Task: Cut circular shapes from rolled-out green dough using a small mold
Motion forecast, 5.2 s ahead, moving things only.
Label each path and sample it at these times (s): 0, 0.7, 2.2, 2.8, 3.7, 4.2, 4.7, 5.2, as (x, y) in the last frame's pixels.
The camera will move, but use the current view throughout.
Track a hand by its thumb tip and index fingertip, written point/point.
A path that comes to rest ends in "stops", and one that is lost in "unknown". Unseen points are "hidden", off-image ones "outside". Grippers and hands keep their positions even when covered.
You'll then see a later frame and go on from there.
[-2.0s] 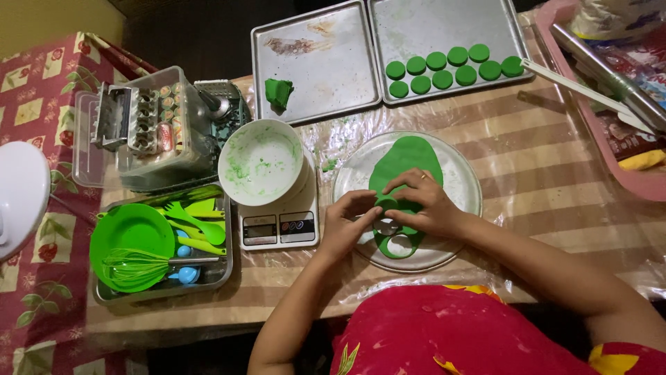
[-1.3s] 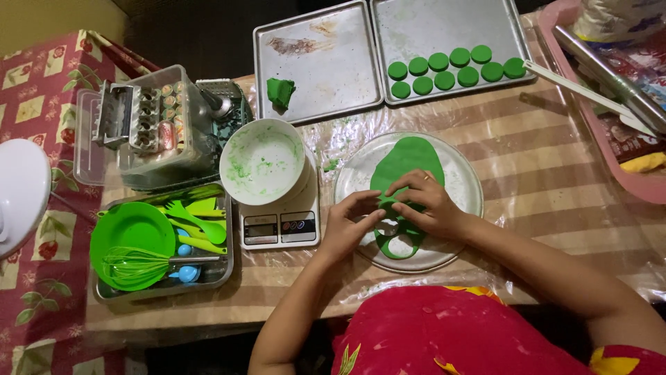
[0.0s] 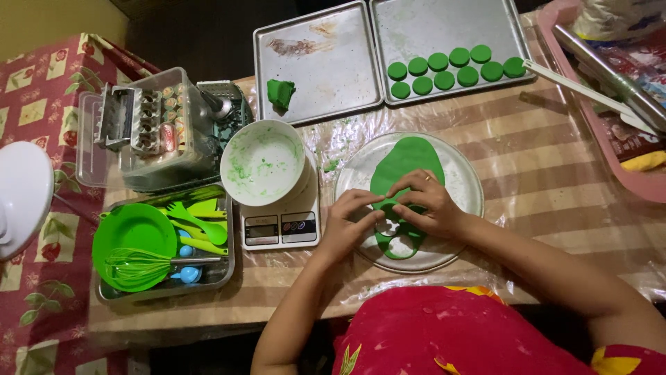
left hand: (384, 213)/(383, 198) (385, 212)/(382, 204) (384, 214)/(382, 204) (378, 207)/(373, 193) (386, 216)/(383, 199) (390, 220)/(386, 203) (387, 214)/(382, 198) (370, 198)/(370, 192)

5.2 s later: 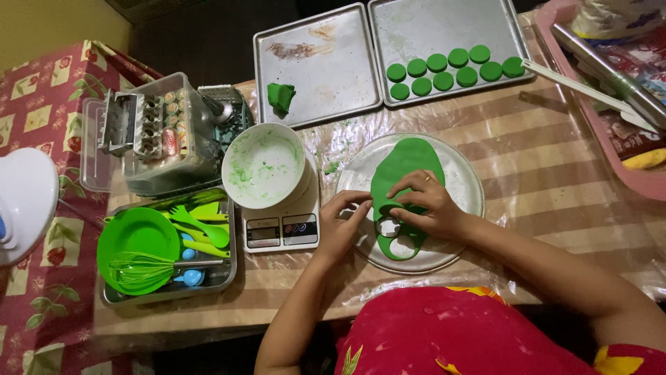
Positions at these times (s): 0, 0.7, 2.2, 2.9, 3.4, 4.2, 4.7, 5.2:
green dough disc: (390, 208) (389, 207) (390, 208) (388, 201) (390, 199) (501, 41) (503, 50) (503, 50)
left hand: (370, 200)/(369, 194) (385, 213)/(382, 205) (365, 198)/(363, 186) (382, 212)/(377, 192) (385, 212)/(379, 193) (369, 206)/(369, 196) stops
right hand: (391, 209)/(395, 208) (391, 209)/(394, 208) (389, 210)/(392, 207) (400, 195)/(390, 192) (393, 204)/(390, 196) (501, 32)/(501, 27) (504, 46)/(505, 38) (498, 57)/(502, 41)

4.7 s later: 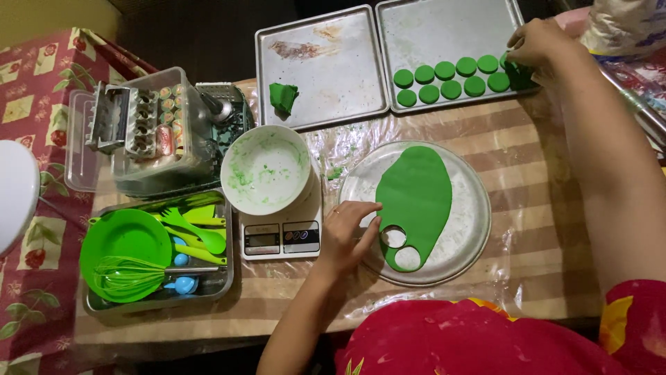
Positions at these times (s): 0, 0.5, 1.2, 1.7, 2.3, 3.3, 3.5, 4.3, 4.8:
small round metal cutter: (393, 236) (393, 236) (390, 233) (390, 231) (391, 215) stops
left hand: (377, 217)/(379, 209) (378, 217)/(380, 208) (402, 249)/(392, 216) (397, 235)/(388, 210) (391, 225)/(390, 204) (370, 216)/(372, 210) stops
right hand: (509, 58)/(509, 50) (503, 69)/(508, 53) (413, 196)/(406, 176) (416, 222)/(410, 208) (415, 221)/(410, 208) (398, 213)/(393, 203) stops

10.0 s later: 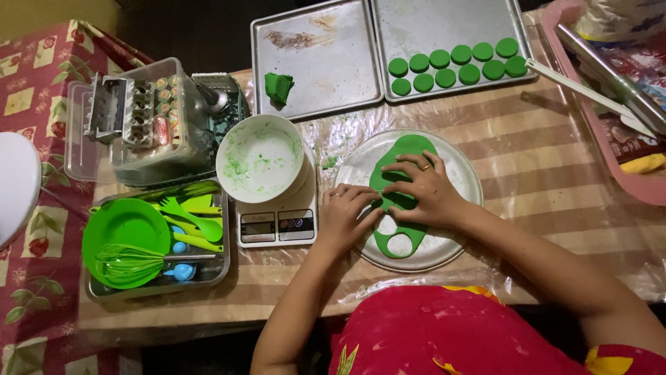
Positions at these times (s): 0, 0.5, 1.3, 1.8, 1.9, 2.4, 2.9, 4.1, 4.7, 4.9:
left hand: (382, 211)/(380, 198) (381, 210)/(380, 198) (380, 211)/(375, 194) (380, 211)/(375, 194) (380, 211)/(376, 194) (382, 211)/(375, 195) (380, 211)/(377, 195) (362, 197)/(364, 176) (378, 207)/(369, 175) (367, 201)/(370, 182)

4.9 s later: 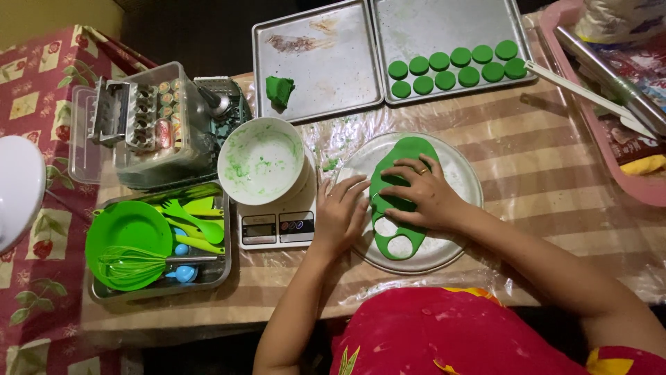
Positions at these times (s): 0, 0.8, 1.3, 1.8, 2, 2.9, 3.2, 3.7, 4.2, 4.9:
left hand: (367, 202)/(371, 183) (347, 205)/(364, 181) (352, 207)/(365, 186) (363, 200)/(366, 187) (363, 197)/(361, 180) (393, 231)/(363, 178) (395, 241)/(362, 177) stops

